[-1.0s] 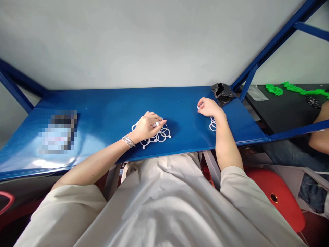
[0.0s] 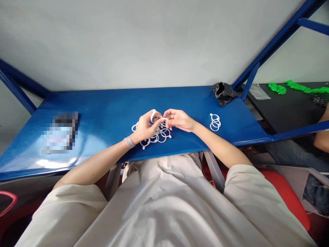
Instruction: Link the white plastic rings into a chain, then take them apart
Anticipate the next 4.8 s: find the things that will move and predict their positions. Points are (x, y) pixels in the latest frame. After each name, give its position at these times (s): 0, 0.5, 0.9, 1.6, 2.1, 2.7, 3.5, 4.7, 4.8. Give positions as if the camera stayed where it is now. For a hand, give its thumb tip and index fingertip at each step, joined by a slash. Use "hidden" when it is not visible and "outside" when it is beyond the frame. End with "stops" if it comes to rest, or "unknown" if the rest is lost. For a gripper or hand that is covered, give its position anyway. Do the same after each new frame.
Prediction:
white plastic ring: (165, 120) (165, 121) (169, 123) (163, 124) (164, 120) (167, 116) (163, 121) (158, 121) (158, 121)
left hand: (165, 118)/(161, 120) (166, 122)/(162, 130) (164, 126)/(161, 133) (161, 115)/(158, 122) (164, 124)/(165, 116) (164, 122)/(167, 111) (164, 126)/(165, 121) (163, 122)/(156, 126) (165, 122)/(158, 126)
right hand: (167, 123)/(164, 117) (163, 125)/(164, 124) (161, 132)/(166, 128) (163, 124)/(165, 121) (164, 118)/(165, 114) (169, 112)/(168, 109) (166, 118)/(166, 117) (216, 116)/(212, 114) (215, 117)/(213, 115)

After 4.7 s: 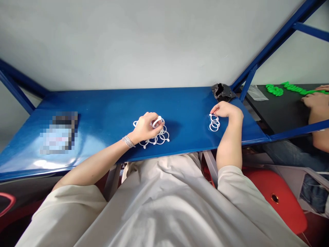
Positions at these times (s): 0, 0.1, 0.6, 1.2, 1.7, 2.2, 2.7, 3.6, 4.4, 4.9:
white plastic ring: (213, 117) (213, 118) (204, 101) (168, 120) (169, 124) (166, 119) (165, 122) (167, 115) (165, 122) (162, 122)
left hand: (163, 122)/(156, 126) (165, 123)/(158, 126) (165, 120)/(151, 128) (168, 123)/(164, 124) (168, 125)/(161, 132) (162, 115)/(162, 121) (164, 121)/(161, 120) (164, 124)/(164, 111) (167, 127)/(164, 126) (166, 126)/(161, 122)
right hand: (215, 116)/(211, 115) (214, 118)/(212, 116) (200, 105)/(205, 104) (167, 124)/(167, 124) (165, 125)/(167, 127) (168, 116)/(169, 117) (163, 122)/(166, 123) (168, 116)/(171, 117) (167, 118)/(168, 120) (194, 107)/(197, 107)

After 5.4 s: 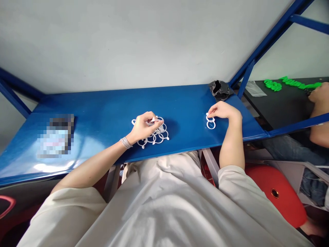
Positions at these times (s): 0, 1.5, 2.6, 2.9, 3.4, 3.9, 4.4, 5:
white plastic ring: (210, 118) (162, 117) (158, 115) (157, 114) (159, 114) (159, 111) (159, 115) (161, 118)
left hand: (163, 121)/(154, 125) (163, 120)/(157, 124) (161, 119)/(155, 115) (159, 118)/(157, 115) (156, 121)/(159, 110) (162, 122)/(157, 107) (163, 122)/(157, 111) (164, 123)/(158, 124)
right hand: (206, 117)/(208, 115) (156, 124)/(165, 121) (156, 114)/(162, 118) (156, 114)/(164, 118) (156, 108)/(163, 114) (160, 105)/(164, 109) (158, 112)/(159, 111) (160, 114)/(162, 115)

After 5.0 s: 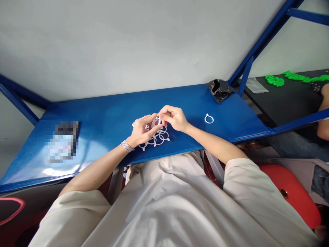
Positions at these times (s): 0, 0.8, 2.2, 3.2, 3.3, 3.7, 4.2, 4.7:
white plastic ring: (209, 119) (209, 119) (166, 125) (161, 124) (161, 125) (161, 121) (161, 122) (162, 124)
left hand: (163, 125)/(158, 126) (162, 123)/(150, 124) (166, 129)/(155, 124) (165, 126)/(161, 129) (166, 129)/(159, 131) (162, 121)/(160, 123) (156, 118)/(158, 117) (160, 122)/(160, 119)
right hand: (159, 115)/(161, 117) (200, 117)/(211, 113) (166, 125)/(167, 123) (161, 127)/(169, 129) (162, 129)/(171, 132) (162, 120)/(165, 126) stops

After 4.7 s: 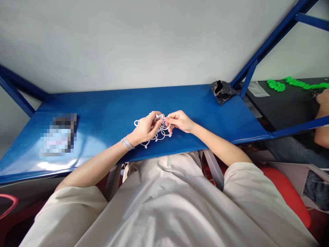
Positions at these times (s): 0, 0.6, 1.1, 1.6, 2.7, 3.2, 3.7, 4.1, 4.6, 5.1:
chain of white plastic rings: (156, 132) (153, 131) (154, 132) (153, 129) (153, 131) (155, 130) (153, 128) (156, 126) (164, 116) (164, 111)
white plastic ring: (166, 123) (163, 116) (163, 119) (163, 125) (171, 106) (165, 120) hidden hidden hidden hidden
left hand: (162, 120)/(162, 117) (166, 126)/(163, 115) (165, 126)/(162, 117) (165, 130)/(165, 126) (159, 120)/(160, 113) (158, 119)/(158, 111) (148, 143)/(154, 111) (156, 141)/(158, 110) (166, 123)/(165, 105) (162, 120)/(160, 106)
right hand: (164, 119)/(167, 126) (165, 115)/(166, 121) (161, 124)/(163, 123) (163, 122)/(167, 122) (176, 102)/(178, 104) (166, 117)/(164, 117) (166, 118)/(163, 115) (159, 144)/(154, 109) (164, 126)/(161, 103) (166, 120)/(166, 104)

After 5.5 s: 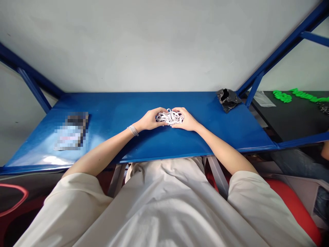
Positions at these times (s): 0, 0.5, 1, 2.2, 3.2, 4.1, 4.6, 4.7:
chain of white plastic rings: (170, 117) (168, 120) (170, 117) (170, 116) (177, 113) (199, 116) (196, 117) (195, 117)
left hand: (169, 126)/(168, 112) (170, 130)/(169, 109) (171, 125)/(168, 112) (158, 118)/(161, 106) (171, 134)/(177, 128) (167, 126)/(160, 126) (159, 122)/(159, 110) (154, 121)/(152, 111)
right hand: (172, 127)/(171, 109) (168, 133)/(167, 109) (170, 126)/(170, 110) (190, 107)/(191, 105) (208, 86)/(206, 89) unknown

